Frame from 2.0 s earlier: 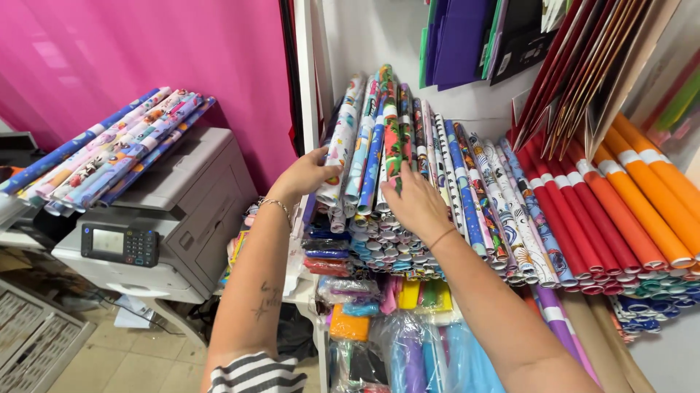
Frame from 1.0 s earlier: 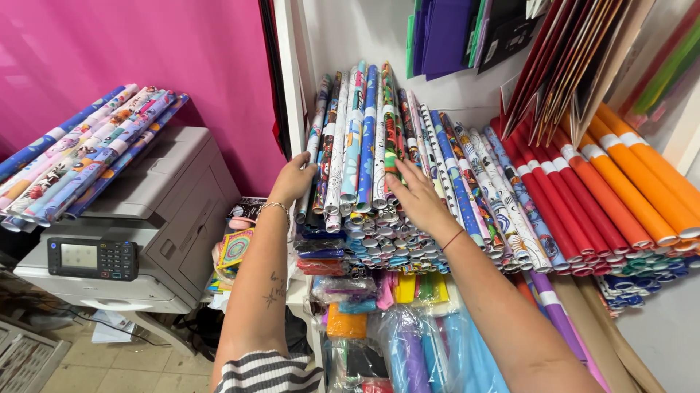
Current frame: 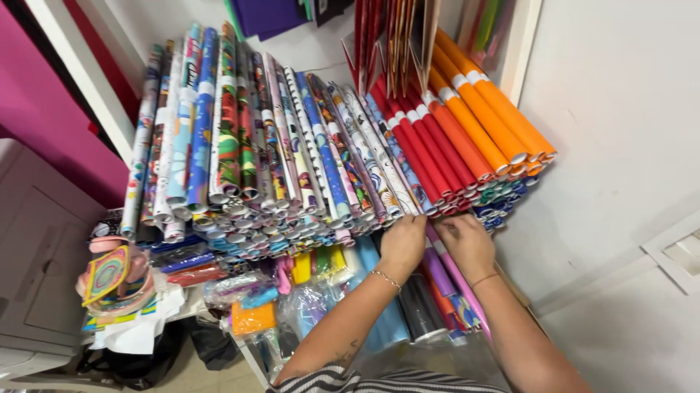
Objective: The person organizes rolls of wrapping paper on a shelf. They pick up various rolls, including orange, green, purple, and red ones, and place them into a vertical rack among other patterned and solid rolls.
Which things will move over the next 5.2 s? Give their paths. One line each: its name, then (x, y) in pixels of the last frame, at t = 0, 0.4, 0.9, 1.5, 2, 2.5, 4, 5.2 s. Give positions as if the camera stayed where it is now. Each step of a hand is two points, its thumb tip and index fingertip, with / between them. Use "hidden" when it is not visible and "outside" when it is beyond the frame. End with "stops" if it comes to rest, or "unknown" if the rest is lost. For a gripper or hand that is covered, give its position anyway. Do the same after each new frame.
blue roll with pink cartoon figures: (399, 153) (399, 153) (374, 139) (233, 147) (132, 135) (133, 129) (136, 141) (136, 141)
left hand: (420, 231)/(422, 223) (418, 199)/(414, 190) (400, 174)/(395, 157) (216, 259)/(207, 254) (135, 223)/(138, 212) (130, 204)/(139, 185) (405, 210)/(403, 197) (420, 225)/(387, 203)
right hand: (439, 228)/(442, 222) (431, 208)/(425, 199) (426, 210)/(426, 202) (370, 222)/(371, 212) (392, 221)/(394, 212) (421, 262)/(434, 251) (421, 243)/(421, 231) (373, 188)/(391, 172)

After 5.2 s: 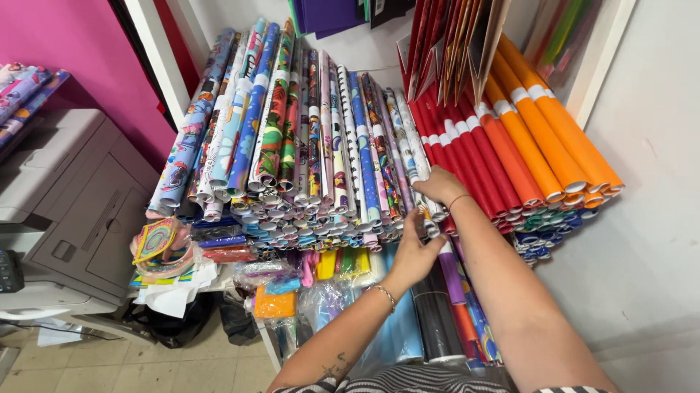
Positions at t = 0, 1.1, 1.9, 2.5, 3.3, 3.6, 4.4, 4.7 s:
white roll with sun and rainbow print: (407, 153) (419, 214) (179, 102) (185, 118) stops
white roll with black space doodles: (417, 151) (430, 196) (230, 103) (209, 114) stops
purple roll with white band: (448, 262) (448, 262) (448, 262) (448, 262) (432, 207) (433, 208) (436, 207) (431, 200)
red roll with white band: (434, 153) (434, 153) (434, 153) (434, 153) (434, 153) (430, 164) (437, 169) (437, 169)
left hand: (448, 236)/(418, 209) (452, 303)/(435, 259) (175, 162)/(155, 139) (341, 210)/(343, 193) (466, 269)/(445, 249) (462, 268)/(443, 251) (458, 287)/(465, 266) (450, 285)/(459, 268)
right hand: (407, 192)/(428, 179) (448, 271)/(453, 230) (189, 119)/(213, 107) (470, 252)/(466, 232) (454, 222)/(453, 217) (453, 228)/(441, 214) (448, 230)/(446, 229) (451, 223)/(443, 217)

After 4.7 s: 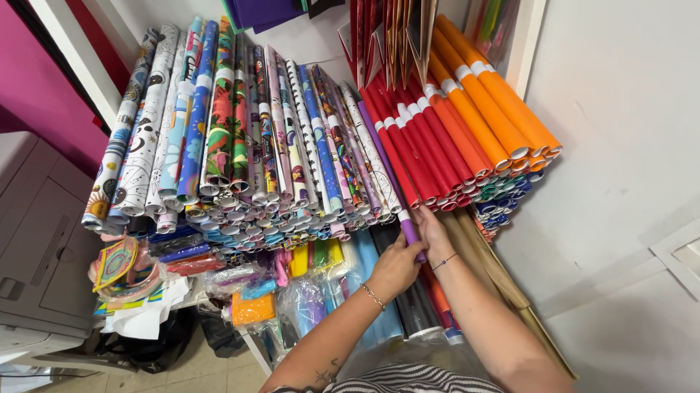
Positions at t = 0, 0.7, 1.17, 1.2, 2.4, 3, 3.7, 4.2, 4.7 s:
pale pink patterned roll: hidden (440, 252) (451, 267) (453, 269) (497, 318) (426, 194) (150, 124) stops
purple roll with white band: (392, 183) (414, 223) (397, 182) (398, 183) (400, 219) (376, 221) (376, 221) (378, 157) (386, 155)
red roll with white band: (389, 146) (389, 146) (389, 146) (389, 146) (389, 146) (389, 146) (389, 146) (402, 153) (406, 139)
left hand: (420, 263)/(427, 246) (425, 265)/(431, 239) (435, 265)/(427, 230) (437, 265)/(427, 230) (423, 271)/(415, 237) (412, 329)/(428, 292) (216, 267)/(202, 234) (425, 227)/(426, 219) (429, 196)/(421, 181)
right hand: (414, 203)/(407, 199) (450, 285)/(446, 287) (476, 321)/(468, 300) (480, 328)/(469, 310) outside (501, 348)/(493, 319) (263, 296)/(253, 289) (432, 223)/(424, 210) (441, 200)/(437, 185)

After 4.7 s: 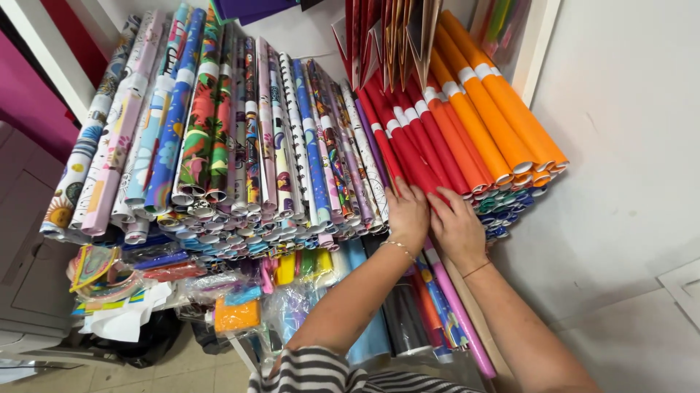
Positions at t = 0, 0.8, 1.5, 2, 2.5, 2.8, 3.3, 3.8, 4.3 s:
purple roll with white band: (377, 158) (384, 189) (382, 168) (384, 169) (386, 161) (388, 155) (390, 144) stops
bright pink roll with white band: (459, 311) (459, 311) (442, 283) (449, 290) (457, 298) stops
red roll with white band: (398, 142) (398, 156) (395, 154) (388, 150) (386, 149) (384, 150) (391, 150) (394, 149) (398, 147)
left hand: (421, 202)/(413, 186) (401, 260)/(384, 253) (417, 228)/(417, 228) (414, 236)/(420, 245) (412, 215)/(410, 195) (415, 216)/(412, 204) (419, 194)/(402, 173) (416, 182)/(402, 166) (444, 166)/(422, 153)
right hand: (432, 208)/(428, 192) (422, 208)/(425, 198) (417, 207)/(424, 196) (410, 218)/(417, 197) (426, 229)/(422, 207) (428, 219)/(427, 207) (433, 217)/(430, 203) (466, 241)/(460, 239) (451, 238)/(447, 228)

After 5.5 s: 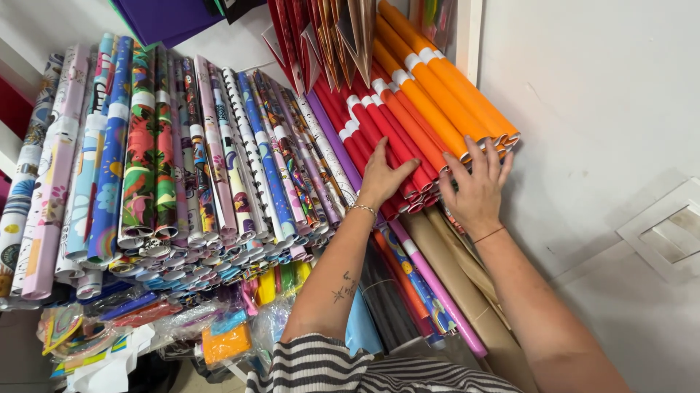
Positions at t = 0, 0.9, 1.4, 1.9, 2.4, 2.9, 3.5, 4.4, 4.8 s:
left hand: (422, 161)/(388, 136) (416, 159)/(384, 135) (408, 153)/(382, 134) (392, 159)/(374, 143) (394, 168)/(380, 152) (382, 174)/(370, 158) (376, 188)/(366, 173) outside outside
right hand: (445, 171)/(446, 156) (424, 192)/(423, 180) (419, 191)/(415, 178) (412, 204)/(405, 195) (423, 236)/(420, 225) (420, 238)/(416, 227) (401, 246)/(396, 238) outside outside

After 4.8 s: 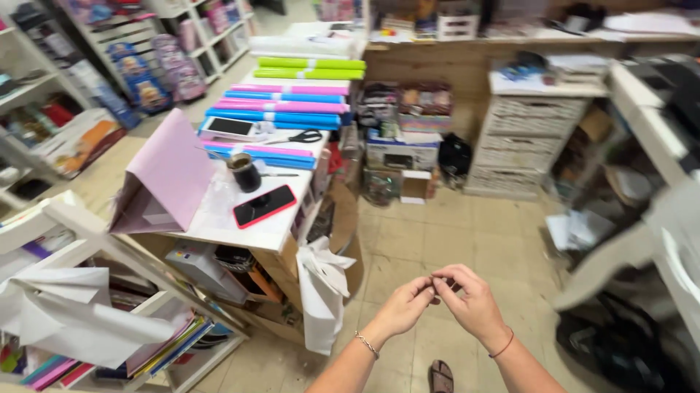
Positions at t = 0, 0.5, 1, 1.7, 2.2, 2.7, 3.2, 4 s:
left hand: (433, 289)/(442, 286) (401, 182)/(401, 187) (308, 329)/(307, 330) outside outside outside unknown
right hand: (436, 283)/(434, 278) (398, 176)/(393, 173) (299, 328)/(294, 332) outside outside outside outside unknown

